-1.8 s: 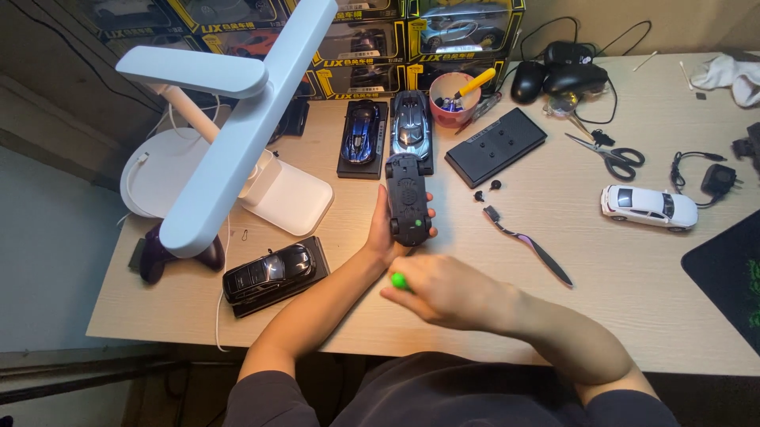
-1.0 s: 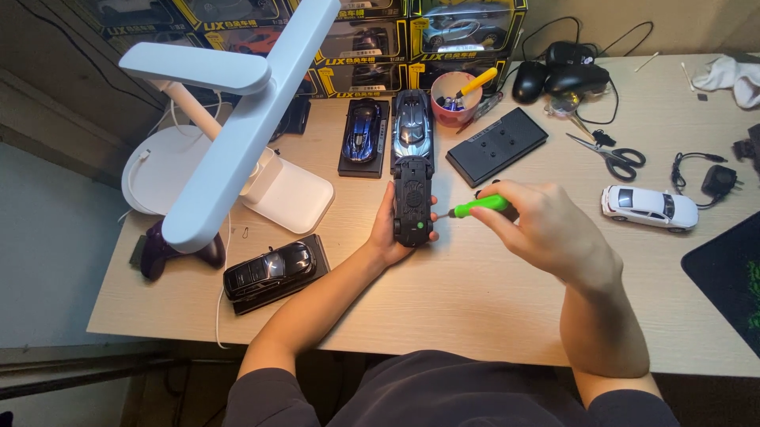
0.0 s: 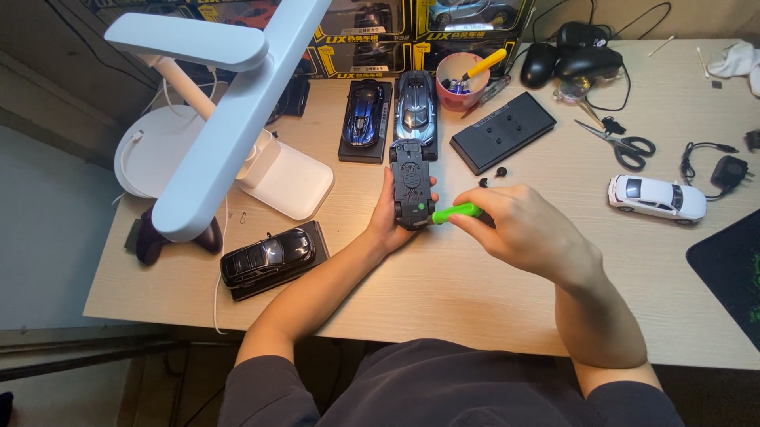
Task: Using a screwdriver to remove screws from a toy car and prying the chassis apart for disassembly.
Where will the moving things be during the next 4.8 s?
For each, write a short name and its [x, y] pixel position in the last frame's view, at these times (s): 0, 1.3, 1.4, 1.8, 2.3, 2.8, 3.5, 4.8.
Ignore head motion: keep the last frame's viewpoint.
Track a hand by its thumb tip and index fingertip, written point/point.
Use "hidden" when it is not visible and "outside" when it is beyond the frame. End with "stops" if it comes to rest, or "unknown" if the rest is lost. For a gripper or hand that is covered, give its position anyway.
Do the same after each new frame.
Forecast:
right hand: [453, 213]/[451, 210] [451, 221]/[452, 214] [453, 222]/[455, 216] [451, 221]/[458, 217] [463, 206]/[470, 207] [445, 218]/[453, 217] [451, 211]/[462, 213] [447, 214]/[454, 213]

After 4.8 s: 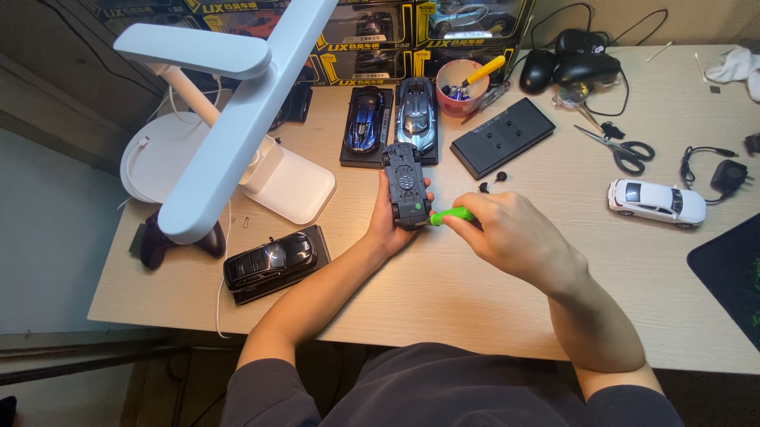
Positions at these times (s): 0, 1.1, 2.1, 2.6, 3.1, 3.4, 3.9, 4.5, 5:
green-handled screwdriver: [446, 216] [437, 220] [443, 218] [438, 219] [444, 217] [444, 219] [442, 224] [435, 226] [446, 220]
right hand: [448, 217]/[454, 217] [437, 215]/[457, 218] [448, 212]/[467, 216] [437, 226]/[445, 219] [439, 226]/[446, 214] [446, 219]/[458, 213] [438, 232]/[445, 222] [435, 230]/[457, 234] [434, 230]/[447, 209]

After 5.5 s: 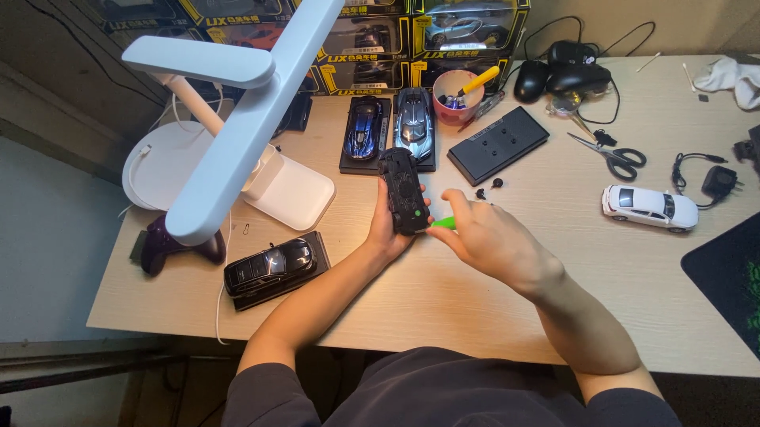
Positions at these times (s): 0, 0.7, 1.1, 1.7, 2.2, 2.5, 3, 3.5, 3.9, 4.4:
green-handled screwdriver: [446, 223] [433, 231] [438, 231] [434, 229] [444, 224] [436, 228] [431, 230] [433, 229] [435, 228] [439, 228]
right hand: [435, 234]/[445, 203] [437, 235]/[445, 233] [446, 229]/[460, 232] [435, 232]/[442, 226] [440, 231]/[447, 212] [440, 228]/[452, 226] [433, 234]/[444, 231] [432, 236]/[437, 226] [437, 234]/[449, 230] [440, 233]/[456, 234]

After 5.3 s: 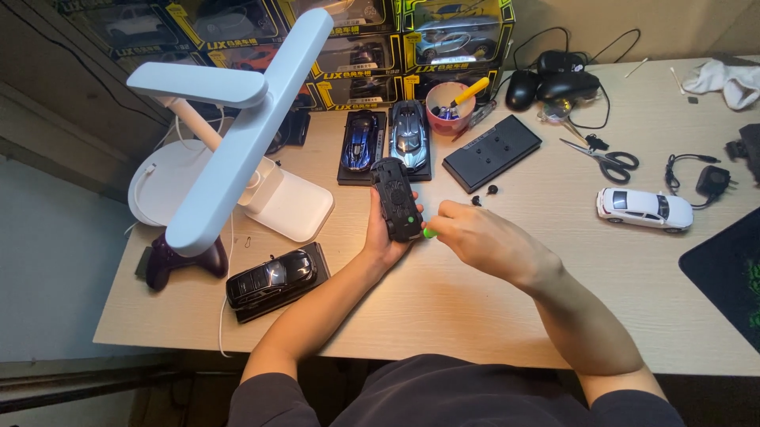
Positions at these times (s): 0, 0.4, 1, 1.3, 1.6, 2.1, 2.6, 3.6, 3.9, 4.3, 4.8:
dark purple toy car with black underside: [397, 199] [393, 199] [394, 199] [395, 199] [394, 198] [396, 198] [395, 199] [396, 198] [397, 198] [408, 193] [426, 200]
green-handled screwdriver: [431, 232] [431, 234] [436, 237] [434, 235] [430, 235] [433, 230] [439, 226] [436, 231] [447, 226] [502, 194] [516, 193]
left hand: [369, 185]/[415, 191] [366, 187]/[411, 191] [367, 185]/[411, 190] [369, 188]/[414, 193] [367, 185]/[411, 190] [367, 186]/[413, 191] [368, 186]/[414, 191] [392, 191]/[409, 190] [409, 214]/[404, 191] [426, 215]/[405, 169] [428, 222]/[419, 181]
right hand: [435, 236]/[441, 231] [442, 235]/[445, 236] [443, 238]/[454, 246] [429, 232]/[423, 228] [433, 233]/[454, 235] [435, 226]/[443, 216] [433, 233]/[439, 221] [438, 237]/[447, 234] [446, 232]/[449, 223] [506, 200]/[506, 185] [526, 195]/[525, 187]

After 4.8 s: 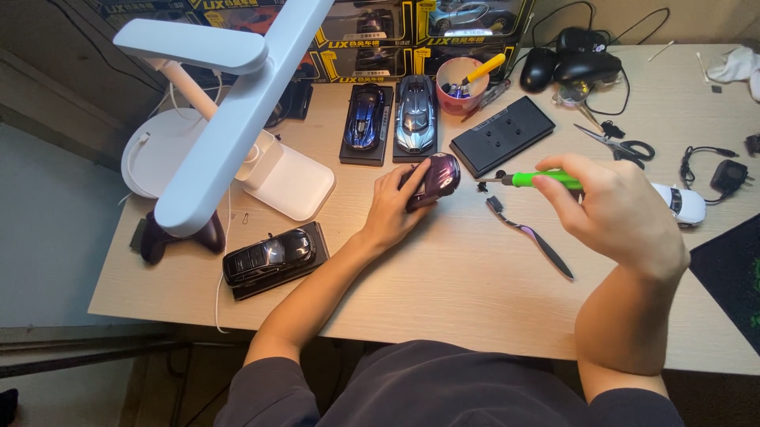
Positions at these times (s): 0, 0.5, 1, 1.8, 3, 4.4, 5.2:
dark purple toy car with black underside: [432, 181] [402, 174] [402, 180] [409, 181] [414, 188] stops
green-handled screwdriver: [531, 179] [521, 167] [455, 186] [443, 186] [449, 197] [448, 182] [446, 181]
left hand: [433, 204]/[427, 162] [399, 172]/[408, 163] [372, 163]/[423, 162] [388, 169]/[425, 172] [404, 179]/[416, 161] [398, 168]/[413, 162] [399, 169]/[414, 163]
right hand: [541, 182]/[540, 173] [532, 178]/[529, 156] [459, 192]/[458, 180] [445, 189]/[449, 184] [456, 190]/[465, 205] [449, 181]/[448, 160] [448, 185]/[449, 146]

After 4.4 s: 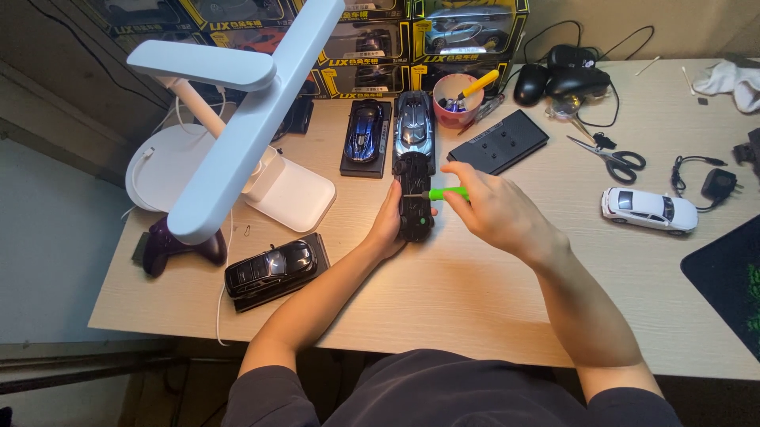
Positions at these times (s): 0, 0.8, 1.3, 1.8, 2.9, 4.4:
right hand: [447, 192]/[445, 171] [446, 196]/[446, 158] [440, 196]/[451, 165] [449, 187]/[453, 185] [451, 184]/[462, 157] [448, 195]/[451, 165]

